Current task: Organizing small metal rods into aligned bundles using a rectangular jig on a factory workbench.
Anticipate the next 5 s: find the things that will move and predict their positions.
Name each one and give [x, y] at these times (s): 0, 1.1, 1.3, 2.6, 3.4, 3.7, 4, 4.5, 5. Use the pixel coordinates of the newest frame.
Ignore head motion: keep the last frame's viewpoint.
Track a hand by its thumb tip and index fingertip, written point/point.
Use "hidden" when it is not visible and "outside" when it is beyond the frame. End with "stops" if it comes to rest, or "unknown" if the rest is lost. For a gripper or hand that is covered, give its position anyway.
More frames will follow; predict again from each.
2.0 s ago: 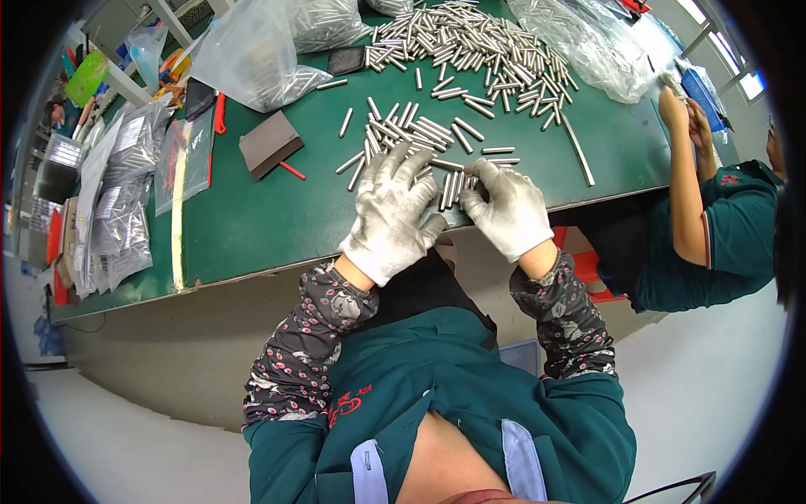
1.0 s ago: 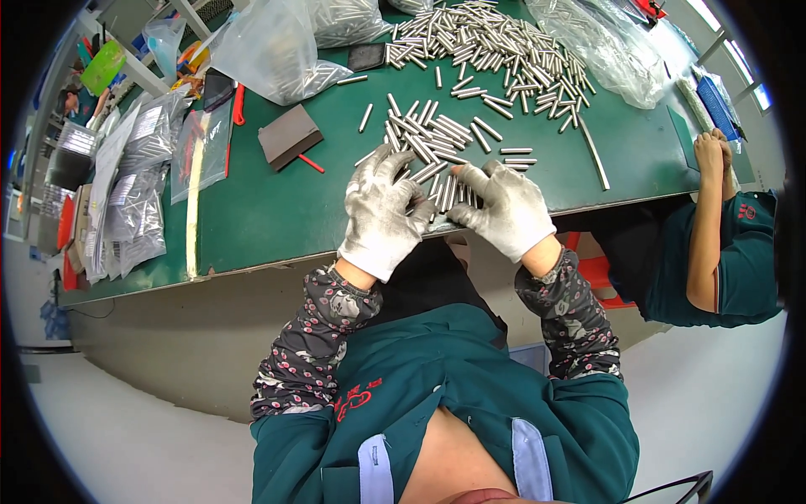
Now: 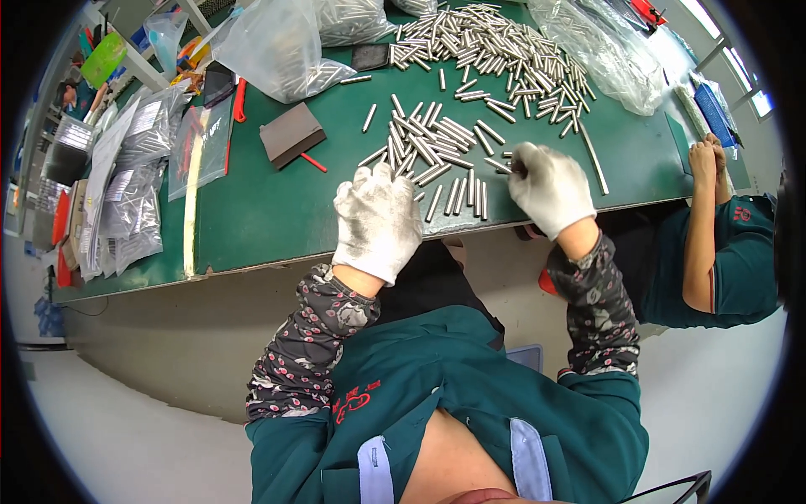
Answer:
bundle of small metal rods: [463, 198] [454, 202] [456, 206] [444, 208] [438, 206] [437, 205] [438, 206] [445, 204] [446, 205]
left hand: [406, 204]/[399, 196] [437, 214]/[432, 180] [420, 182]/[415, 166] [373, 203]/[382, 190] [415, 240]/[411, 181] stops
right hand: [510, 175]/[509, 172] [462, 213]/[470, 180] [460, 166]/[466, 163] [458, 231]/[451, 182] [524, 170]/[524, 157] [520, 169]/[525, 166] [503, 207]/[485, 194] [502, 192]/[498, 167] [477, 220]/[471, 173]

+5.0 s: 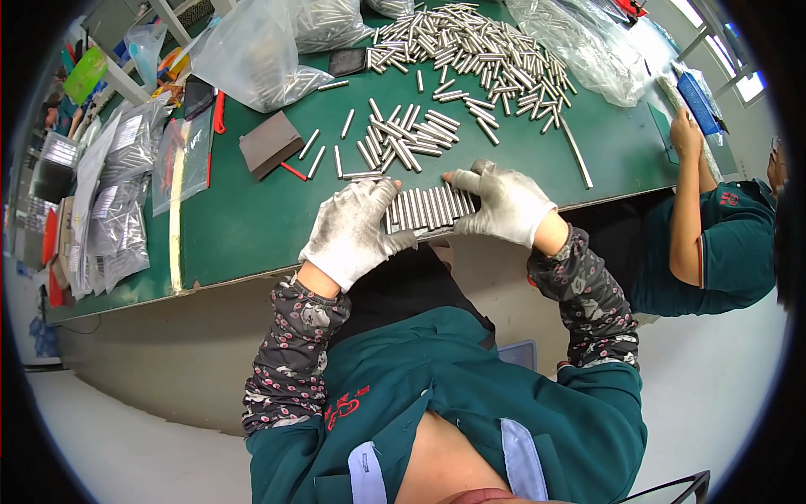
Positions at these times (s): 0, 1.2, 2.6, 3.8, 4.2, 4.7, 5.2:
left hand: [404, 241]/[395, 182] [395, 232]/[392, 184] [391, 240]/[385, 191] [366, 202]/[366, 166] [344, 198]/[352, 174] [374, 242]/[369, 195] [377, 240]/[366, 195]
right hand: [460, 221]/[452, 174] [509, 170]/[501, 159] [482, 222]/[468, 176] [485, 206]/[478, 180] [484, 205]/[479, 180] [478, 230]/[472, 177] [488, 218]/[482, 175]

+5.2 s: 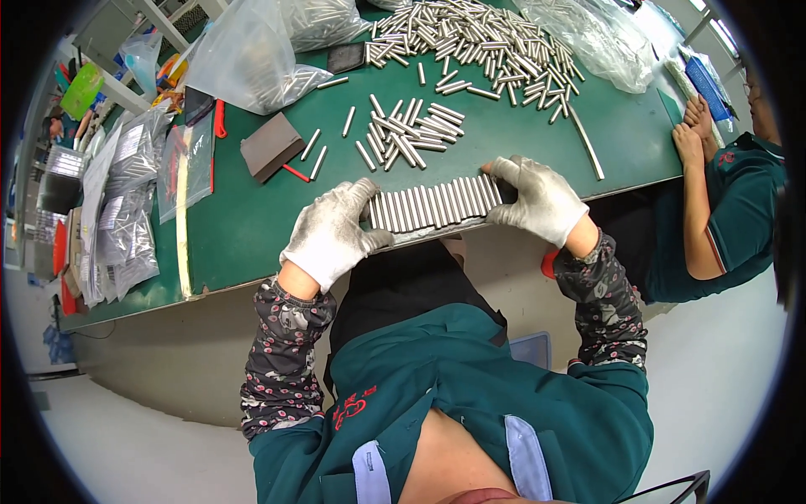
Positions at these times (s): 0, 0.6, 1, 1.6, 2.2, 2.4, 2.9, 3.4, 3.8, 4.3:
bundle of small metal rods: [436, 204] [447, 202] [451, 201] [452, 202] [447, 204] [448, 203] [442, 204] [457, 203] [467, 206] [431, 211]
left hand: [385, 238]/[371, 193] [389, 234]/[383, 184] [316, 183]/[308, 165] [330, 190]/[325, 185] [351, 198]/[353, 185] [356, 203]/[348, 187] [386, 241]/[379, 192] [432, 263]/[441, 192] [451, 261]/[457, 193] [400, 271]/[407, 204]
right hand: [497, 213]/[490, 168] [513, 204]/[502, 167] [525, 196]/[510, 167] [522, 190]/[509, 167] [521, 189]/[509, 168] [520, 189]/[510, 169] [501, 212]/[498, 170] [492, 241]/[488, 174] [477, 249]/[473, 180] [463, 249]/[456, 183]

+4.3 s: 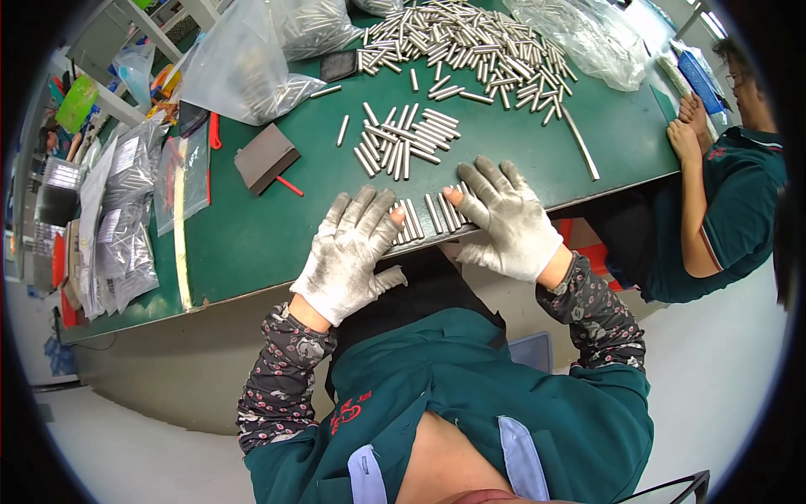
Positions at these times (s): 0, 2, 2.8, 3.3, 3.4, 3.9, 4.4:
bundle of small metal rods: [426, 217] [431, 214] [423, 252] [384, 221] [376, 213] [371, 209] [370, 220]
left hand: [397, 278]/[402, 211] [401, 262]/[392, 236] [419, 239]/[442, 232] [415, 249]/[402, 200] [405, 237]/[389, 185] [401, 224]/[385, 182] [386, 233]/[366, 193]
right hand: [459, 254]/[450, 189] [416, 220]/[419, 210] [431, 216]/[398, 223] [405, 233]/[394, 189] [392, 230]/[383, 190] [387, 218]/[381, 191] [379, 162]/[382, 165]

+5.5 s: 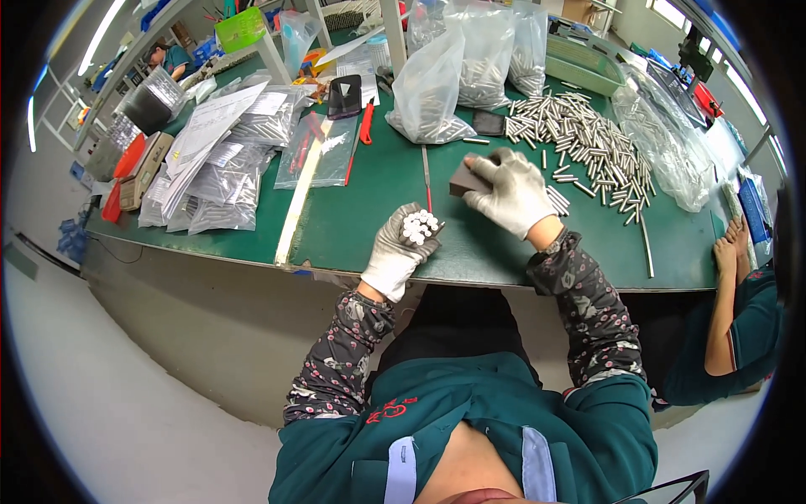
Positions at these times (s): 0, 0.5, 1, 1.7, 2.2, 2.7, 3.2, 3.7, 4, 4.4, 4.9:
bundle of small metal rods: [419, 227] [445, 235] [542, 229] [555, 239] [526, 235] hidden hidden hidden hidden hidden hidden
dark brown rectangular block: [476, 178] [478, 192] [478, 192] [468, 196] [457, 246] hidden hidden hidden [479, 279] hidden hidden
left hand: [436, 244]/[423, 206] [476, 246]/[461, 207] [500, 261]/[491, 200] [456, 234]/[459, 174] [447, 276]/[445, 213] [464, 278]/[442, 221] [464, 280]/[446, 221] [464, 278]/[442, 219] [462, 279]/[440, 222] [464, 284]/[439, 226] [466, 278]/[439, 217]
right hand: [464, 203]/[465, 164] [421, 252]/[440, 209] [538, 198]/[537, 202] [541, 227]/[545, 230] [515, 219]/[520, 220] [442, 243]/[439, 232] [441, 254]/[449, 245] [438, 245]/[449, 238] [437, 239]/[448, 232] [434, 250]/[444, 242] [444, 234]/[449, 230]

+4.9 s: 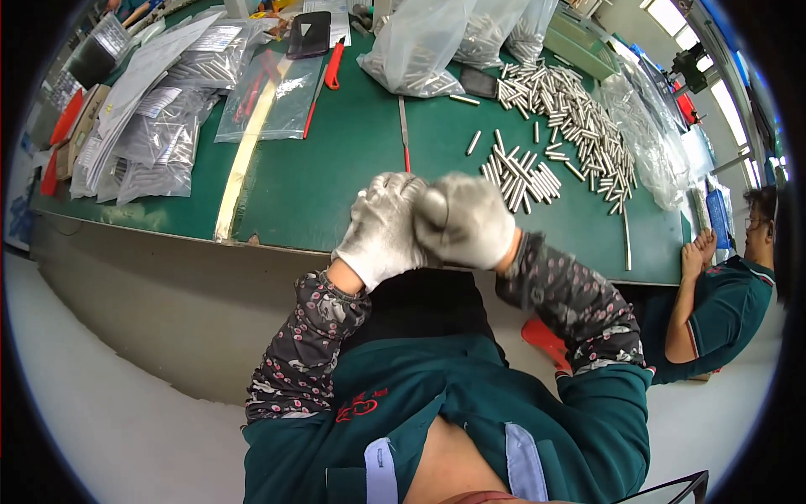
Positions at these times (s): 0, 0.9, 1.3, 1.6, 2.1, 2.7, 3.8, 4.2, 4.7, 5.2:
bundle of small metal rods: hidden hidden hidden hidden [493, 193] [532, 198] [539, 223] [528, 221] [535, 225] [536, 228]
left hand: [443, 256]/[416, 182] [437, 260]/[416, 186] [439, 260]/[418, 183] [440, 259]/[420, 186] [433, 257]/[426, 190] [425, 250]/[423, 173] [511, 173]/[504, 163] [510, 213]/[516, 202] [521, 230]/[547, 212] [529, 233]/[551, 216]
right hand: [426, 206]/[434, 202] [425, 212]/[435, 211] [425, 229]/[434, 227] [424, 218]/[434, 215] [491, 154]/[489, 160] [536, 168]/[531, 179] [543, 193]/[540, 200] [533, 197]/[530, 197] stops

